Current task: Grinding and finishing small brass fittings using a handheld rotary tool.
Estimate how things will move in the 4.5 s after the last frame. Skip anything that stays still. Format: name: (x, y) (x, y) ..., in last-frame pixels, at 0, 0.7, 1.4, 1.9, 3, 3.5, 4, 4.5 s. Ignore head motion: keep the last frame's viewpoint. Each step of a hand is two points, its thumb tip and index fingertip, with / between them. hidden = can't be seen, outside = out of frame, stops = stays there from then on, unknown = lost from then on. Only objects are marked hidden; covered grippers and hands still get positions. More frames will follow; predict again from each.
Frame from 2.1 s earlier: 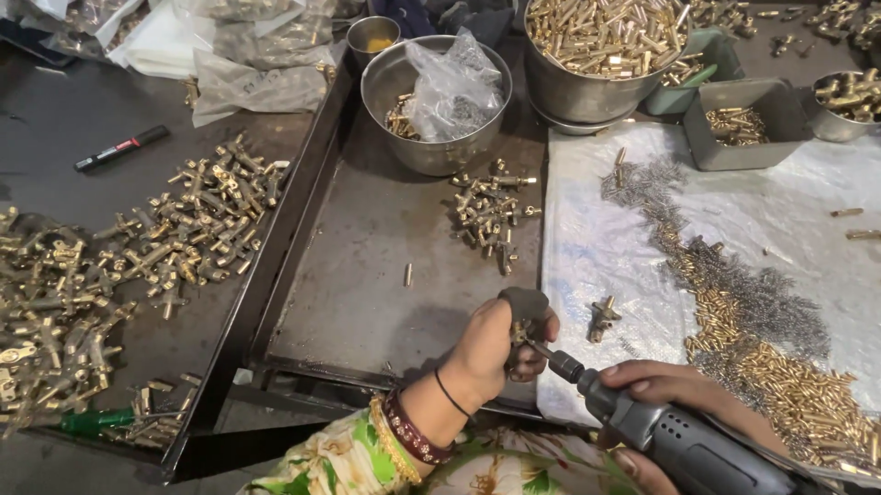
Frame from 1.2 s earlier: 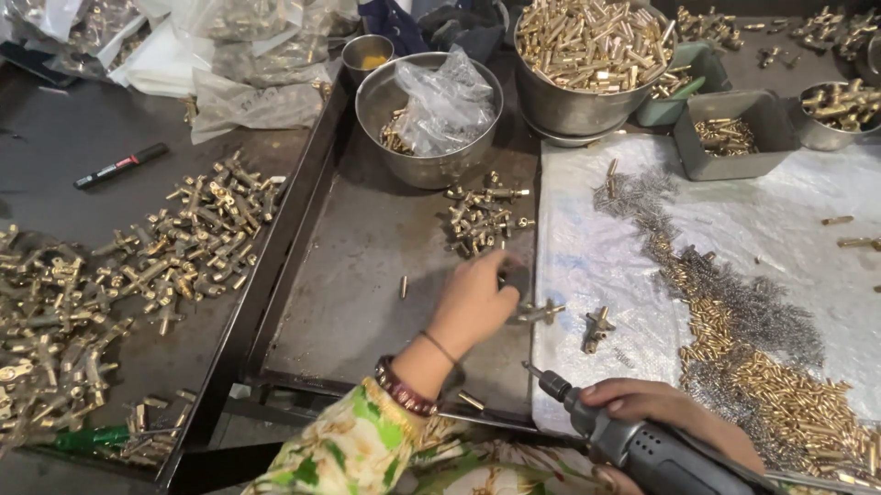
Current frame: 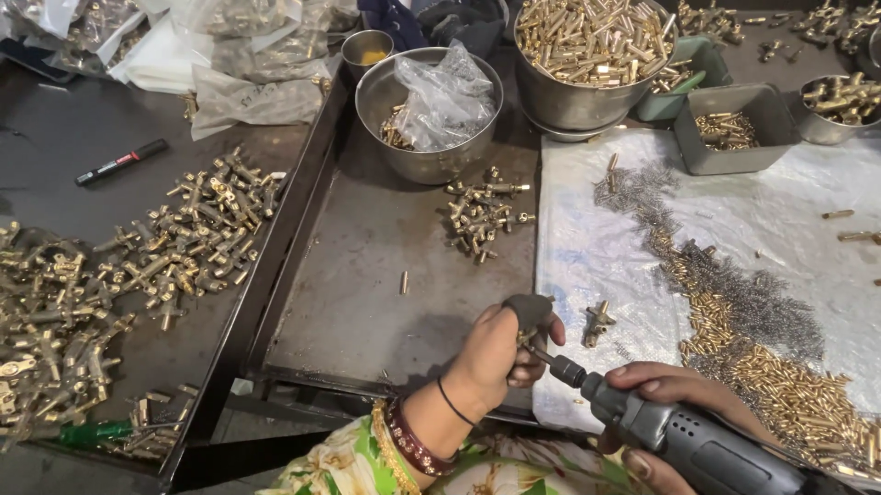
grey handheld rotary tool: (681, 436) (649, 477) (641, 446) (629, 438) (626, 449) (662, 429) (675, 423) (646, 475)
small heap of brass fittings: (483, 214) (483, 214) (495, 210) (489, 209) (462, 299) stops
brass fitting: hidden hidden hidden hidden (436, 255) (512, 346) (511, 339) (515, 352)
left hand: (542, 301)/(552, 340) (545, 323)/(562, 346) (470, 223)/(481, 191) (516, 244)/(521, 214) (428, 239)/(436, 224) (528, 307)/(532, 335) (513, 290)/(544, 335) (527, 320)/(548, 348)
right hand: (626, 441)/(644, 388) (645, 471)/(623, 442) (590, 444)/(610, 400) (590, 448)/(600, 404) (575, 455)/(593, 406) (612, 435)/(628, 380) (627, 436)/(643, 380) (626, 464)/(626, 432)

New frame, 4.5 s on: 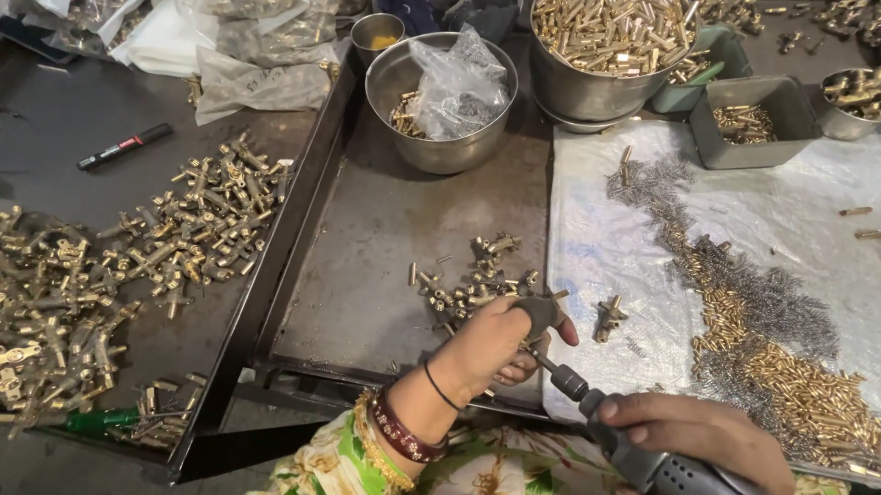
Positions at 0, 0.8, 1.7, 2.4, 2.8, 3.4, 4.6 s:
grey handheld rotary tool: (668, 470) (692, 453) (641, 483) (679, 474) (652, 475) (679, 454) (718, 412)
brass fitting: (531, 344) (520, 329) (525, 356) hidden hidden hidden hidden
brass fitting: hidden hidden hidden hidden hidden (438, 229) (533, 338)
left hand: (544, 312)/(565, 340) (531, 285)/(556, 330) (563, 330)/(576, 357) (355, 234)/(365, 218) (447, 290)/(435, 276) (436, 250)/(453, 227) (530, 290)/(564, 311)
right hand: (647, 459)/(647, 427) (636, 460)/(659, 407) (654, 484)/(630, 460) (659, 481)/(655, 446) (619, 473)/(622, 439) (623, 453)/(651, 415) (682, 429)/(688, 367)

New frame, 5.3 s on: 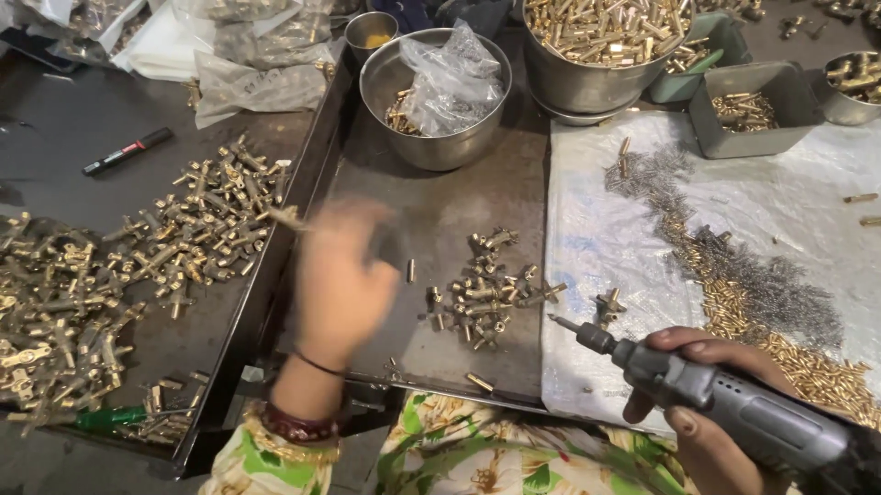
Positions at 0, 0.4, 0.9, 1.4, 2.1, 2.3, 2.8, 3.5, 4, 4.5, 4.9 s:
grey handheld rotary tool: (723, 399) (696, 398) (670, 418) (690, 409) (705, 375) (698, 378) (681, 376) (697, 397) (695, 397) (700, 413) (667, 442)
brass fitting: (284, 216) (363, 230) (363, 230) (363, 230) (363, 230) (363, 230) (366, 231) (97, 161) stops
brass fitting: (438, 305) (410, 299) (505, 329) (514, 331) (514, 346) hidden hidden hidden hidden hidden hidden
brass fitting: hidden hidden hidden hidden hidden (485, 241) (485, 241) (511, 282) (533, 316) (545, 308) (542, 324)
left hand: (378, 269)/(386, 225) (402, 337)/(419, 297) (510, 293)/(521, 313) (509, 277)/(549, 324) (503, 322)/(539, 304) (485, 315)/(514, 290) (364, 236)/(353, 223) (504, 238)/(508, 225) (540, 275)/(550, 306) (537, 259)/(568, 312) (540, 281)/(562, 312)
right hand: (675, 409)/(697, 351) (655, 409)/(673, 352) (617, 434)/(626, 379) (638, 429)/(650, 369) (672, 383)/(651, 335) (665, 386)/(647, 339) (639, 386)/(639, 334) (651, 414)/(655, 354) (641, 406)/(673, 349) (641, 422)/(665, 367) (611, 433)/(638, 393)

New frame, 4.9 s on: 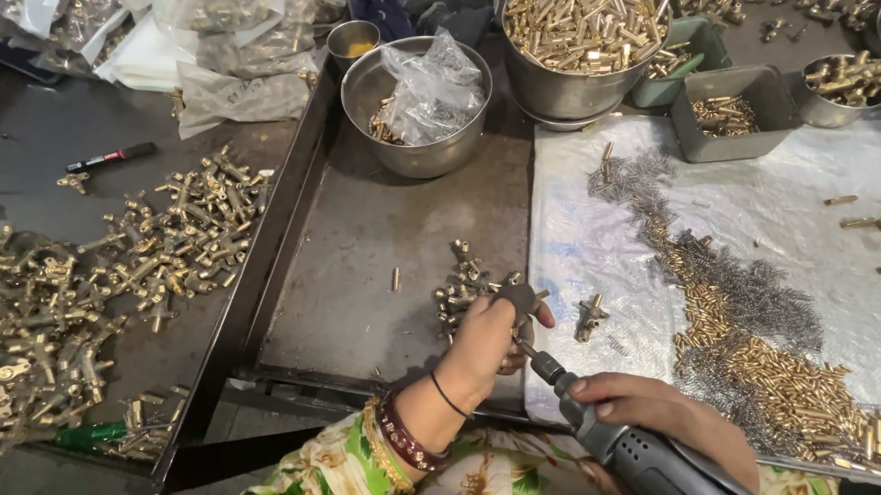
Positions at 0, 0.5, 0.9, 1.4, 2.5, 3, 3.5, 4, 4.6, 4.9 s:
grey handheld rotary tool: (636, 455) (624, 462) (653, 437) (649, 446) (665, 448) (597, 472) (607, 477) (597, 485) (603, 472) (608, 471)
brass fitting: (464, 256) (464, 256) (464, 256) (435, 246) (504, 337) (506, 341) hidden hidden hidden hidden
left hand: (518, 293)/(540, 323) (527, 309)/(546, 331) (313, 223)/(312, 205) (430, 260)/(448, 239) (516, 295)/(544, 331) (526, 313)/(547, 346) (471, 298)/(479, 309) (474, 280)/(483, 263) (421, 272)/(426, 247) (413, 256)/(429, 239)
right hand: (583, 446)/(607, 406) (579, 471)/(589, 434) (601, 436)/(627, 391) (593, 438)/(621, 401) (608, 449)/(630, 402) (607, 492)/(578, 460) (613, 486)/(602, 462) (613, 476)/(591, 459) (600, 478)/(582, 445) (591, 484)/(574, 443)

